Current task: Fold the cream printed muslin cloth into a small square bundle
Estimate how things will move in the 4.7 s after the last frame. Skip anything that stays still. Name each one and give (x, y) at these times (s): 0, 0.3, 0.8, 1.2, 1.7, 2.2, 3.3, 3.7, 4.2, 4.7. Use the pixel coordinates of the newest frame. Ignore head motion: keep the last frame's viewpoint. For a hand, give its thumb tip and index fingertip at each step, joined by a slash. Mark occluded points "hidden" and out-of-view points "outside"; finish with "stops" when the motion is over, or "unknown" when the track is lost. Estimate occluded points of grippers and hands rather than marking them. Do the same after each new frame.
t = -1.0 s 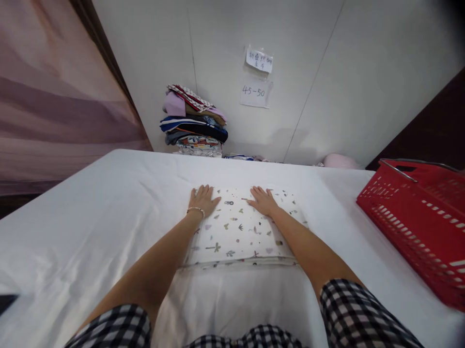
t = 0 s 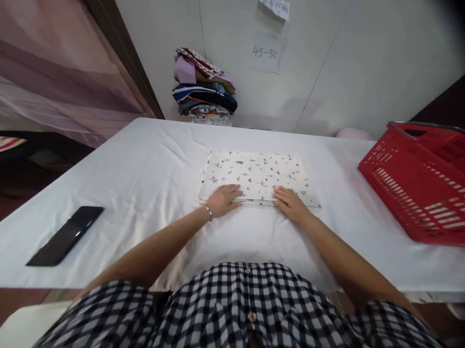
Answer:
left hand: (240, 202)/(242, 192) (238, 203)/(242, 194) (213, 205)/(220, 194) (191, 194)/(194, 193) (203, 192)/(203, 192) (202, 190)/(201, 191) (306, 195)/(306, 189) (308, 200)/(304, 194) (313, 189)/(304, 192) (314, 195)/(314, 192)
right hand: (276, 201)/(271, 193) (275, 206)/(270, 196) (285, 212)/(280, 201) (314, 204)/(312, 199) (307, 196)/(313, 199) unknown

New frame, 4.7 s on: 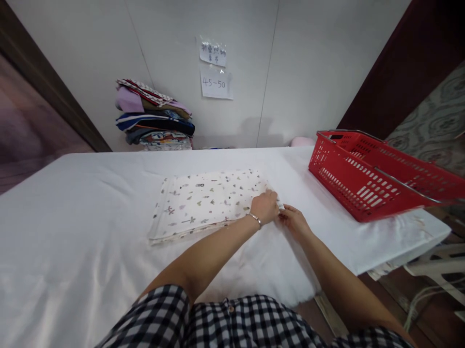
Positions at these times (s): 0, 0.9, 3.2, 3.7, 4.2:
cream printed muslin cloth: (209, 202) (213, 202) (187, 214) (188, 212) (185, 213)
left hand: (275, 205)/(275, 202) (282, 217)/(280, 208) (152, 240)/(157, 244) (149, 241)/(154, 242) (145, 241)/(148, 237)
right hand: (279, 209)/(279, 207) (280, 206)/(280, 204) (165, 181)/(168, 178) (167, 195)/(163, 190) (159, 200)/(159, 188)

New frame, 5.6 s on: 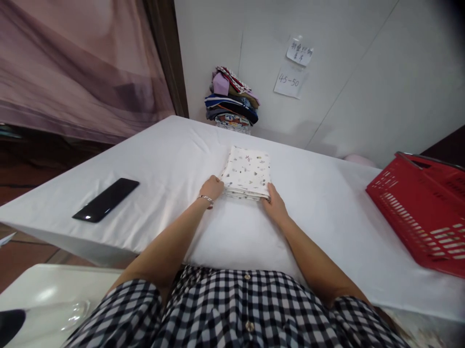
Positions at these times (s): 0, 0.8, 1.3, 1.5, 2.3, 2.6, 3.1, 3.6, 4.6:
cream printed muslin cloth: (247, 171) (247, 171) (247, 170) (249, 169) (249, 172) (249, 172) (248, 175) (249, 176) (273, 190)
right hand: (263, 199)/(268, 183) (263, 196)/(265, 181) (253, 193)/(260, 176) (250, 185)/(258, 167) (270, 195)/(272, 184) (270, 198)/(272, 189) (268, 201)/(269, 189) (265, 184)/(273, 177) (287, 184)/(289, 182)

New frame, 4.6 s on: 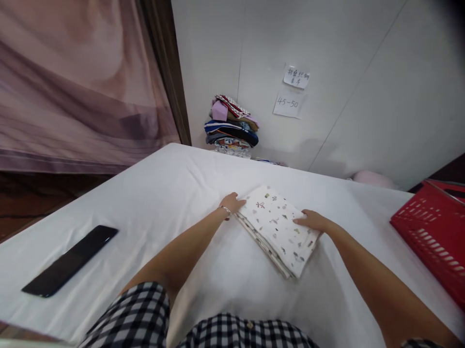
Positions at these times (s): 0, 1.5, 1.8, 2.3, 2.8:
cream printed muslin cloth: (278, 228) (259, 210) (257, 210) (257, 208) (259, 205)
left hand: (245, 200)/(239, 198) (238, 216)/(243, 214) stops
right hand: (294, 220)/(296, 215) (282, 230)/(277, 227) (279, 235)/(275, 229) (278, 231)/(272, 229) (275, 235)/(273, 232)

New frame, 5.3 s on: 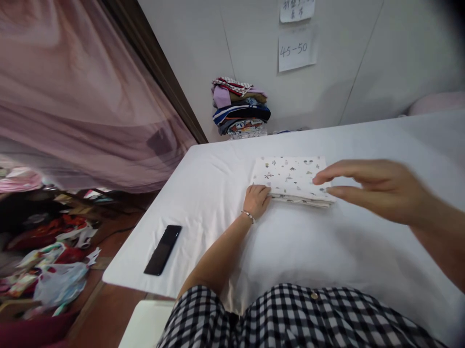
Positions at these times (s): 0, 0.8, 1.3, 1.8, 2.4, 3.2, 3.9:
left hand: (270, 197)/(272, 190) (271, 195)/(273, 193) (260, 193)/(265, 192) (276, 194)/(279, 192) (255, 175)/(254, 172) (261, 179)/(258, 182) (280, 196)/(280, 189)
right hand: (327, 192)/(318, 187) (322, 199)/(317, 201) (321, 202)/(316, 204) (322, 206)/(314, 202) (329, 166)/(326, 169) (319, 156)/(320, 163) (341, 183)/(344, 193)

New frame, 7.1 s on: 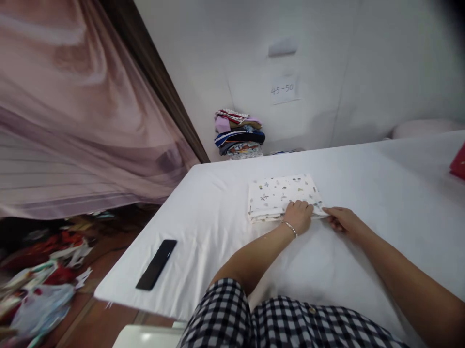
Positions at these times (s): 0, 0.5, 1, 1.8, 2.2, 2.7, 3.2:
left hand: (308, 214)/(310, 209) (263, 217)/(266, 210) (252, 224)/(257, 215) (269, 204)/(263, 195) (270, 194)/(263, 186) (254, 197)/(247, 192) (262, 209)/(251, 203)
right hand: (320, 208)/(328, 215) (322, 210)/(329, 216) (324, 212)/(332, 222) (292, 202)/(293, 194) (293, 186)/(298, 178) (310, 191)/(315, 182) (320, 208)/(324, 195)

